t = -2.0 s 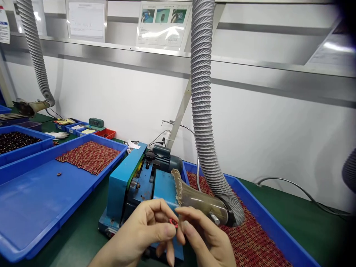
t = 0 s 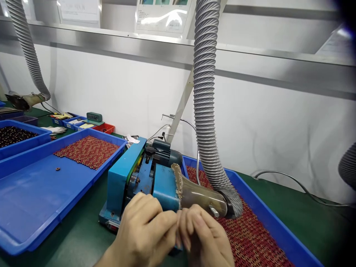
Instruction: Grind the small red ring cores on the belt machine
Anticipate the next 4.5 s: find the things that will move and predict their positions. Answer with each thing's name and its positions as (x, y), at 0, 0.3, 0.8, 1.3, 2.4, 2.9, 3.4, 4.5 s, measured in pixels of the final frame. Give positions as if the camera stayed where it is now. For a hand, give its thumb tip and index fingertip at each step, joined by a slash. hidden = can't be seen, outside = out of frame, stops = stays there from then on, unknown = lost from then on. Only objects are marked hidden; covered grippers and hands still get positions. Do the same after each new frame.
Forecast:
left hand: (168, 212)/(177, 224) (169, 214)/(178, 225) (168, 214)/(177, 228) (166, 214)/(173, 226) (163, 214)/(172, 225) (167, 215)/(174, 225) (168, 213)/(178, 225) (165, 215)/(170, 227)
right hand: (191, 211)/(181, 237) (181, 217)/(175, 223) (180, 218)/(174, 222) (177, 219)/(177, 218) (187, 224)/(182, 223) (185, 212)/(177, 241) (181, 208)/(176, 236) (174, 220)/(174, 215)

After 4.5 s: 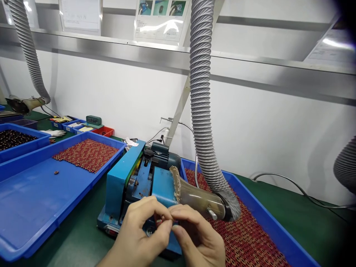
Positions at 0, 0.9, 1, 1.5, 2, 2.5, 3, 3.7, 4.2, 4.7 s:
small red wire-wound ring core: hidden hidden (161, 208) (170, 207) (162, 213) (159, 208) (154, 212) (157, 210) stops
left hand: (162, 217)/(167, 229) (166, 200)/(166, 207) (161, 198)/(162, 205) (165, 223)/(174, 206) (148, 182)/(149, 192) (141, 188)/(141, 191) (151, 190)/(155, 200) (156, 197)/(158, 205) (155, 195)/(155, 204) (132, 187)/(140, 196)
right hand: (171, 222)/(171, 216) (163, 207)/(164, 201) (163, 209)/(163, 201) (175, 204)/(170, 198) (167, 211)/(162, 205) (163, 207)/(164, 203) (157, 209)/(163, 214) (161, 207)/(166, 212) (162, 209)/(167, 214) (161, 209)/(166, 205)

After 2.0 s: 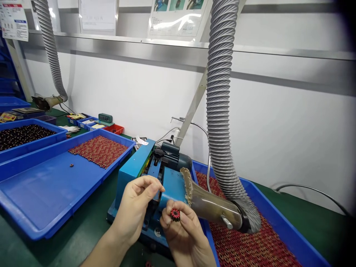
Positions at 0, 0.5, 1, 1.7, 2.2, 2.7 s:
small red wire-wound ring core: (175, 214) (172, 209) (166, 212) (169, 211) (171, 215) (172, 213)
left hand: (161, 181)/(161, 192) (155, 187)/(154, 190) (164, 190)/(167, 200) (168, 198)/(171, 206) (168, 195)/(168, 204) (145, 185)/(153, 195)
right hand: (181, 213)/(175, 206) (176, 209)/(176, 204) (170, 210)/(175, 216) (174, 208)/(178, 214) (175, 211)/(180, 216) (174, 211)/(179, 207)

